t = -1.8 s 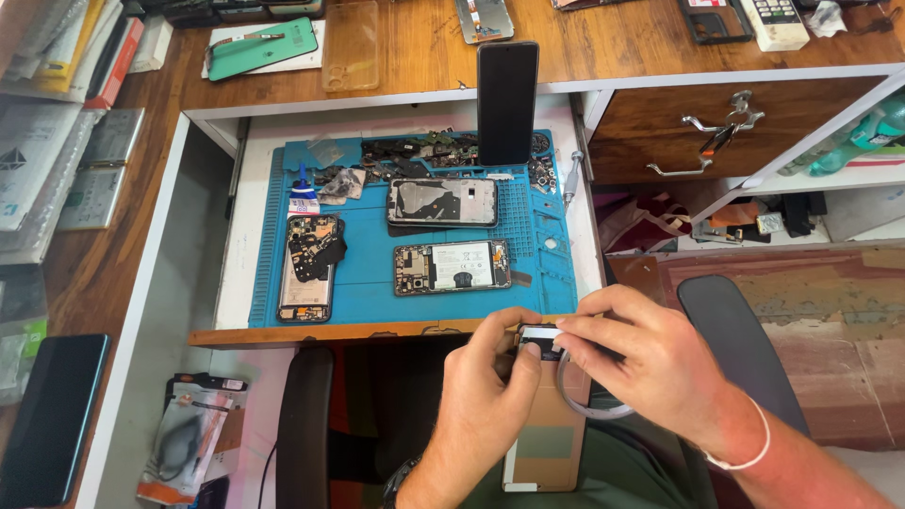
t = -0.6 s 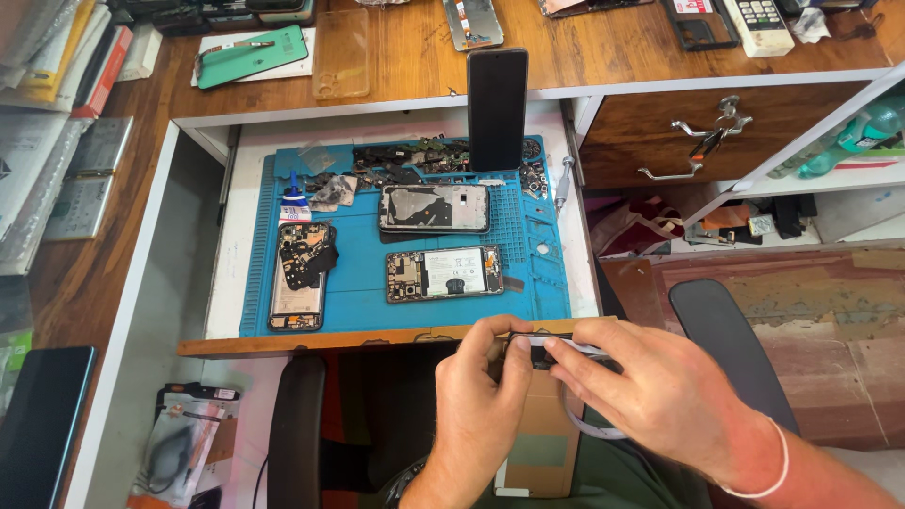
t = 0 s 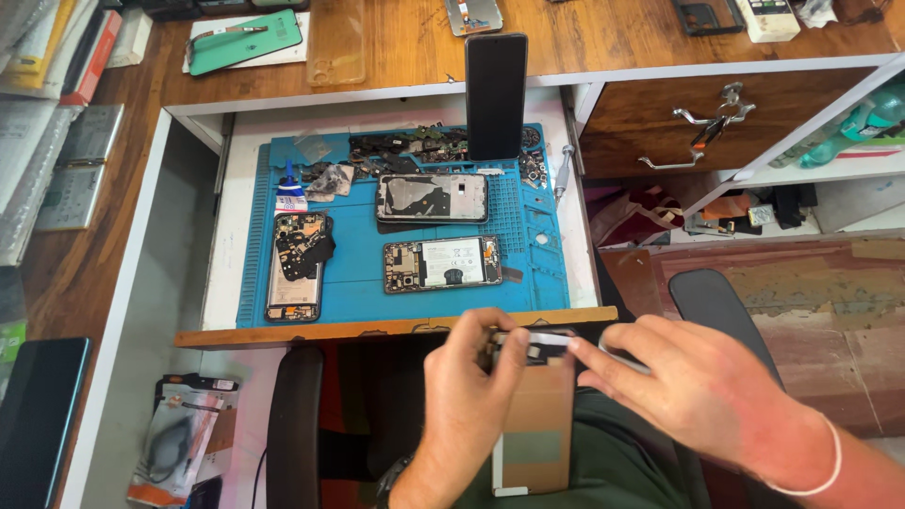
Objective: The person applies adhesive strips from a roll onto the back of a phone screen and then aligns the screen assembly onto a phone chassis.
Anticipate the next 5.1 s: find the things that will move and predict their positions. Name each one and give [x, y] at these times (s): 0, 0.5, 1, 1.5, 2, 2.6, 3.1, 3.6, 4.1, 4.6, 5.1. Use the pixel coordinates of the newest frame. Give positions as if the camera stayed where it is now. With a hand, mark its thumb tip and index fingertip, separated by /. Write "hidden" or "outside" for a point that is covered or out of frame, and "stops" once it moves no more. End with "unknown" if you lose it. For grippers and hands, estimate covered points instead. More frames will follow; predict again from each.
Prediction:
phone screen panel with copper-coloured back: [536, 413] [537, 414] [537, 416] [522, 421] [516, 421] [496, 413] [540, 369] [541, 369] [545, 371] [525, 370] [521, 372]
thin roll of white adhesive tape: [619, 353] [634, 336] [632, 341] [595, 379] [615, 328] [602, 439] [561, 382] [562, 383] [568, 383] [563, 392] [558, 401]
left hand: [524, 333]/[508, 328] [525, 339]/[522, 329] [525, 341]/[521, 333] [533, 355]/[538, 337] [528, 348]/[524, 347] [477, 339]/[483, 326] [496, 337]/[501, 306] [505, 339]/[505, 315] [509, 336]/[509, 314] [503, 329]/[505, 317] [502, 330]/[503, 320]
right hand: [597, 387]/[577, 343] [636, 360]/[583, 339] [626, 367]/[572, 332] [594, 363]/[586, 339] [607, 405]/[574, 367] [607, 415]/[585, 385] [546, 347]/[533, 328] [545, 348]/[531, 322] [550, 350]/[540, 322] [543, 368]/[538, 332] [543, 391]/[532, 343]

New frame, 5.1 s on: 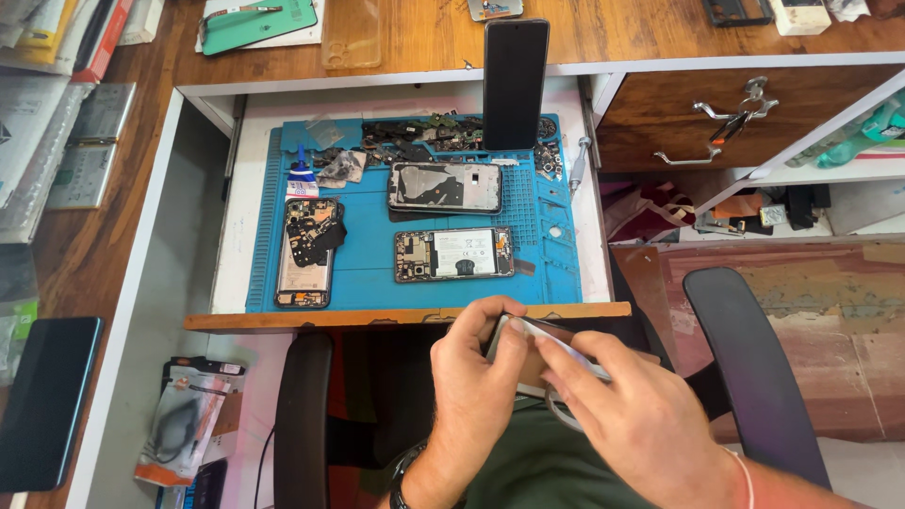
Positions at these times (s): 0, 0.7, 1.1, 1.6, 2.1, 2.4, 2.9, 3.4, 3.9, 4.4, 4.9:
phone screen panel with copper-coloured back: [534, 365] [533, 367] [531, 367] [540, 360] [537, 358] [532, 352] [515, 333] [511, 321] [497, 294] stops
thin roll of white adhesive tape: [573, 396] [574, 398] [572, 399] [612, 366] [613, 364] [601, 383] [608, 405] [608, 398] [609, 347] [611, 301] [601, 337]
left hand: [516, 321]/[517, 311] [514, 322]/[517, 312] [515, 319]/[516, 309] [509, 313]/[500, 301] [508, 308]/[502, 297] [500, 302]/[494, 289] [475, 283]/[472, 271] [467, 272]/[467, 258] [445, 240]/[446, 229] [443, 235]/[445, 226] [436, 244]/[439, 235]
right hand: [557, 385]/[548, 336] [557, 381]/[547, 335] [554, 380]/[543, 331] [575, 392]/[551, 332] [572, 387]/[555, 329] [567, 380]/[548, 322] [574, 379]/[569, 321] [572, 360]/[563, 306] [573, 327]/[562, 288] [587, 320]/[560, 284] [584, 303]/[595, 276]

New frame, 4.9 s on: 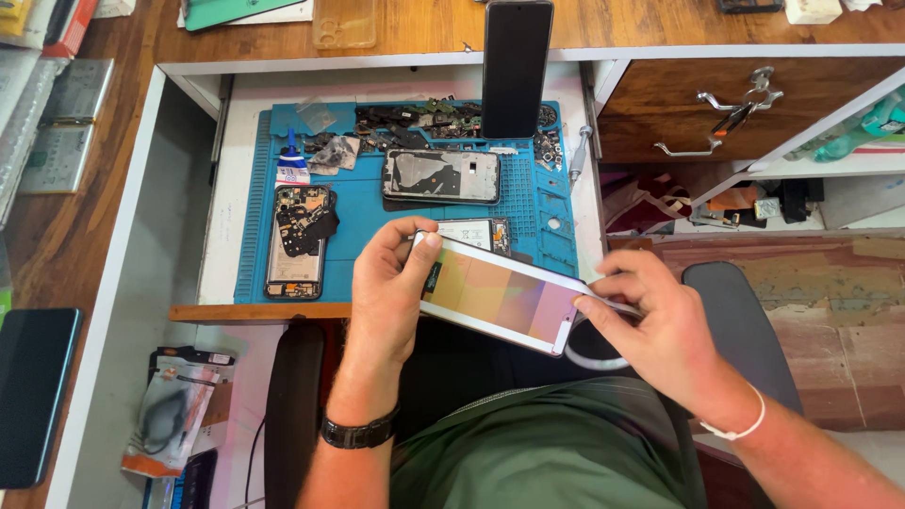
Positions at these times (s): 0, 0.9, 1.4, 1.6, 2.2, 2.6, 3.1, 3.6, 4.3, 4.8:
phone screen panel with copper-coloured back: [501, 294] [528, 321] [488, 317] [495, 316] [520, 323] [531, 337] [527, 340] [522, 345] stops
thin roll of white adhesive tape: [601, 336] [606, 275] [617, 266] [623, 260] [597, 329] [587, 312] [588, 313] [589, 314] [572, 330] [577, 342]
left hand: [433, 238]/[435, 229] [538, 275]/[529, 263] [532, 277]/[510, 272] [527, 269]/[503, 270] [501, 257]/[501, 234] [511, 274]/[514, 245] [523, 279]/[518, 247] [519, 273]/[519, 249] [511, 271]/[505, 259] [524, 275]/[512, 261]
right hand: [584, 301]/[595, 273] [573, 283]/[564, 273] [568, 298]/[572, 276] [591, 321]/[567, 291] [571, 293]/[565, 271] [556, 290]/[564, 267] [551, 285]/[555, 262] [550, 286]/[553, 263] [545, 311]/[543, 282] [557, 301]/[568, 270]

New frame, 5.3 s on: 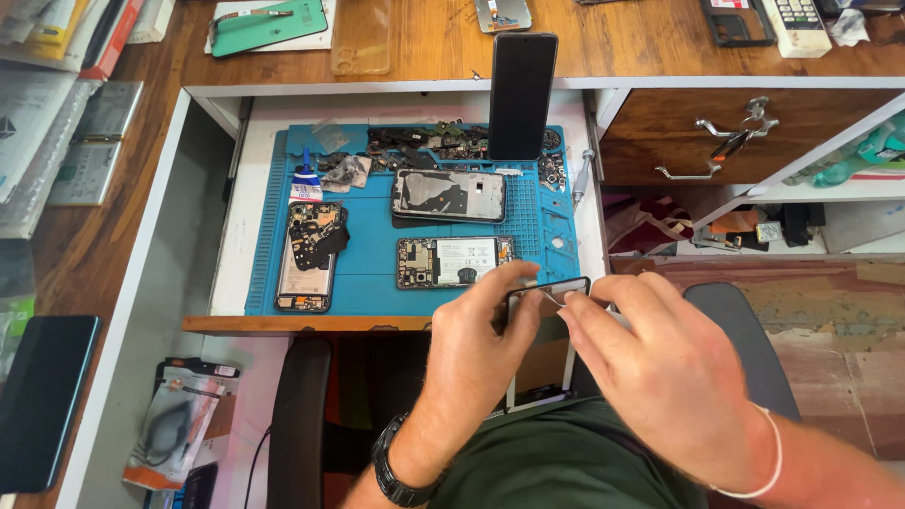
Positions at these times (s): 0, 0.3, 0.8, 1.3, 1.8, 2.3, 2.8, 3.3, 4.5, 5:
phone screen panel with copper-coloured back: [542, 351] [536, 349] [539, 362] [528, 368] [549, 349] [568, 330] [552, 324] [552, 329] [555, 316] [553, 315]
thin roll of white adhesive tape: hidden hidden hidden [635, 328] [648, 377] [637, 386] [609, 357] [595, 353] [593, 392] [592, 397]
left hand: [535, 297]/[528, 269] [531, 300]/[525, 284] [534, 307]/[526, 290] [528, 303]/[518, 291] [517, 296]/[516, 271] [510, 309]/[526, 278] [510, 300]/[525, 282] [529, 309]/[531, 271] [519, 282]/[523, 253] [533, 290]/[526, 255]
right hand: [570, 322]/[575, 301] [585, 351]/[564, 310] [585, 343]/[576, 311] [581, 355]/[569, 329] [633, 374]/[624, 346] [614, 379]/[601, 341] [577, 340]/[568, 301] [562, 318]/[555, 298] [565, 356]/[560, 307] [569, 357]/[562, 307]

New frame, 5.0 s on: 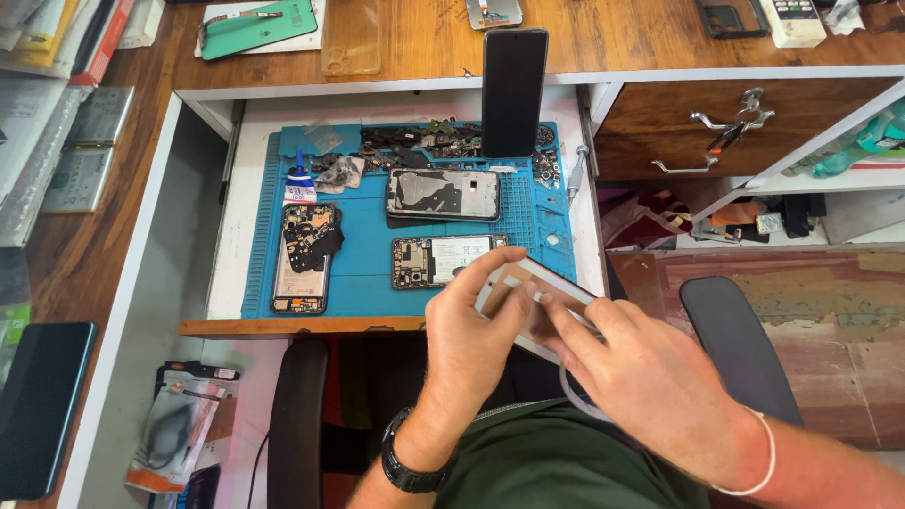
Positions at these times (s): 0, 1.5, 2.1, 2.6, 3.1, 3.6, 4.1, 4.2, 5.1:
phone screen panel with copper-coloured back: [544, 311] [516, 299] [506, 320] [515, 303] [499, 264] [521, 285] [526, 289] [527, 290] [520, 287]
thin roll of white adhesive tape: [584, 392] hidden [606, 329] [611, 282] [631, 301] [566, 348] [554, 331] stops
left hand: [525, 286]/[516, 251] [475, 270]/[460, 237] [528, 299]/[529, 270] [529, 279]/[511, 275] [510, 241]/[483, 247] [490, 261]/[481, 219] [505, 268]/[495, 235] [504, 263]/[496, 232] [501, 254]/[491, 238]
right hand: [561, 353]/[553, 303] [572, 348]/[558, 281] [556, 317]/[526, 226] [577, 283]/[579, 274] [596, 353]/[581, 329] [555, 296]/[538, 281] [540, 283]/[525, 271] [540, 283]/[525, 271] [533, 286]/[522, 275]

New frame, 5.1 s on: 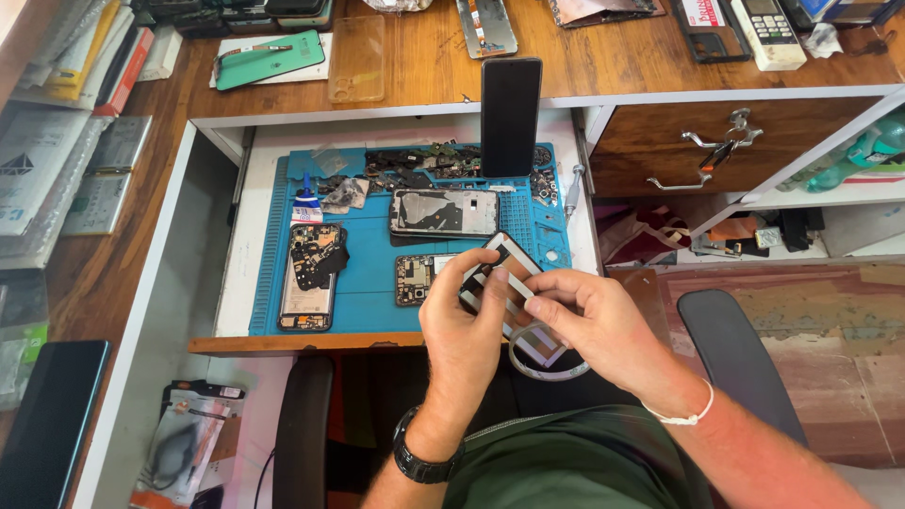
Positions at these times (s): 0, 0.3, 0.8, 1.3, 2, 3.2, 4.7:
phone screen panel with copper-coloured back: [519, 303] [515, 303] [513, 299] [512, 298] [501, 289] [530, 303] [538, 369]
thin roll of white adhesive tape: [549, 349] [548, 354] [535, 373] hidden hidden [614, 324] [577, 281]
left hand: [500, 272]/[490, 256] [493, 268]/[481, 255] [496, 267]/[486, 251] [495, 265]/[487, 247] [471, 244]/[462, 226] [496, 284]/[491, 253] [545, 337]/[549, 330]
right hand: [532, 302]/[521, 291] [528, 317]/[527, 287] [526, 347]/[548, 274] [518, 359]/[526, 298] [515, 382]/[525, 305] [585, 315]/[584, 223] [590, 253]/[612, 231]

